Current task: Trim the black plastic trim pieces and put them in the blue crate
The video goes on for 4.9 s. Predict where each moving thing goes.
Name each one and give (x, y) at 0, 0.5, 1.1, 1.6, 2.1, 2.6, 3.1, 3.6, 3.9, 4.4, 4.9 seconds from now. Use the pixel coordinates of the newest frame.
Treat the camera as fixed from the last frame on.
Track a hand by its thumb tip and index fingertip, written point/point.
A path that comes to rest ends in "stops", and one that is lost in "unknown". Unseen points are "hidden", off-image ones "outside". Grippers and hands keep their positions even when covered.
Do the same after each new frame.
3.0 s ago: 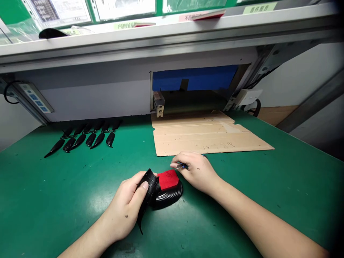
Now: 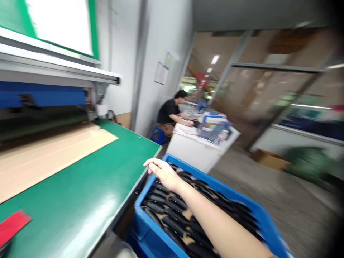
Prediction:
right hand: (151, 161)/(146, 164) outside outside outside outside outside outside outside outside outside outside

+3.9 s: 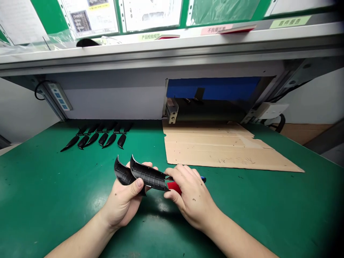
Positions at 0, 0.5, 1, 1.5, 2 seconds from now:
blue utility knife: (201, 179) (205, 181) (205, 182) (197, 187) (189, 192)
left hand: (143, 176)/(145, 165) (143, 180)/(142, 167) (143, 182)/(141, 170) (140, 182)/(139, 168) (143, 179)/(144, 167)
right hand: (168, 194)/(164, 177) (168, 196)/(173, 192) (166, 198)/(175, 197) (174, 200)/(164, 186) (166, 199)/(172, 185)

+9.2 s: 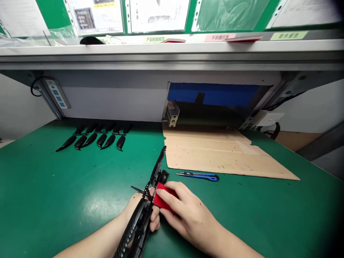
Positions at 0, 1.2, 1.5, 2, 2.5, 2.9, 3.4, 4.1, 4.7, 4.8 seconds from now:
red square sanding pad: (165, 197) (172, 198) (179, 186) (182, 180) (184, 193) (189, 197) (178, 189) stops
black plastic sprue: (146, 193) (149, 199) (148, 198) (150, 203) (149, 207) (150, 207) (160, 246) (169, 255) (164, 180) (163, 180)
pair of curved black trim pieces: (135, 229) (137, 234) (135, 234) (137, 241) (138, 245) (134, 250) outside outside (173, 214) (179, 212)
curved black trim piece: (163, 178) (166, 180) (162, 187) (165, 189) (167, 197) (169, 205) (172, 216) hidden hidden hidden
curved black trim piece: (158, 166) (163, 171) (161, 170) (166, 173) (167, 177) (171, 175) hidden hidden (160, 156) (158, 157)
left hand: (155, 186)/(152, 214) (157, 191)/(158, 213) (157, 191)/(163, 209) (159, 193)/(165, 204) (160, 195)/(167, 205) (158, 191)/(170, 190) (172, 223)/(168, 183) outside/(150, 255) (157, 185)/(151, 194) (157, 186)/(154, 195)
right hand: (167, 204)/(157, 190) (172, 203)/(163, 194) (178, 191)/(169, 181) (177, 179)/(176, 184) (178, 191)/(172, 194) (177, 197)/(173, 201) (170, 243)/(170, 212) (186, 257)/(184, 257) (170, 196)/(171, 180) (175, 193)/(175, 175)

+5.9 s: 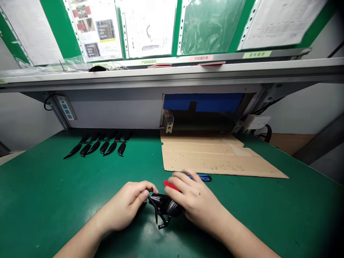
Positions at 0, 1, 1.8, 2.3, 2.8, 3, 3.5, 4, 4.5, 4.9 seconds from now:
blue utility knife: (197, 177) (197, 177) (197, 177) (197, 177) (197, 177) (197, 177) (192, 167) (192, 179) (197, 182) (196, 184)
black plastic sprue: (157, 214) (147, 167) (139, 180) (31, 167) hidden hidden hidden hidden hidden hidden
pair of curved black trim pieces: (175, 206) (165, 190) (162, 205) (164, 200) (165, 195) (154, 202) (153, 196) (153, 213) (154, 219) (154, 223)
left hand: (149, 190)/(157, 195) (149, 178)/(143, 182) (139, 182)/(154, 179) (62, 151)/(76, 147) (166, 196)/(171, 186) (156, 184)/(166, 191) (152, 180)/(159, 175) (161, 198)/(164, 213) (161, 205)/(164, 221) (160, 207)/(167, 218)
right hand: (182, 194)/(166, 193) (164, 194)/(164, 180) (161, 204)/(152, 193) unknown

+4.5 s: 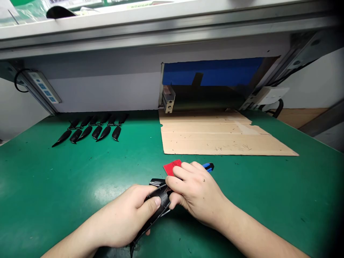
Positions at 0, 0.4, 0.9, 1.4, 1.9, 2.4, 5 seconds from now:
pair of curved black trim pieces: (153, 211) (154, 215) (157, 216) (151, 195) (152, 195) (156, 200) hidden
left hand: (162, 196)/(165, 212) (161, 199)/(169, 209) (164, 199)/(168, 214) (155, 178)/(159, 173) (158, 179)/(165, 183) (161, 185)/(163, 196) unknown
right hand: (166, 196)/(175, 188) (162, 195)/(177, 193) (170, 206)/(181, 207) (166, 193)/(166, 175) (164, 188)/(171, 178) (163, 191)/(175, 192) unknown

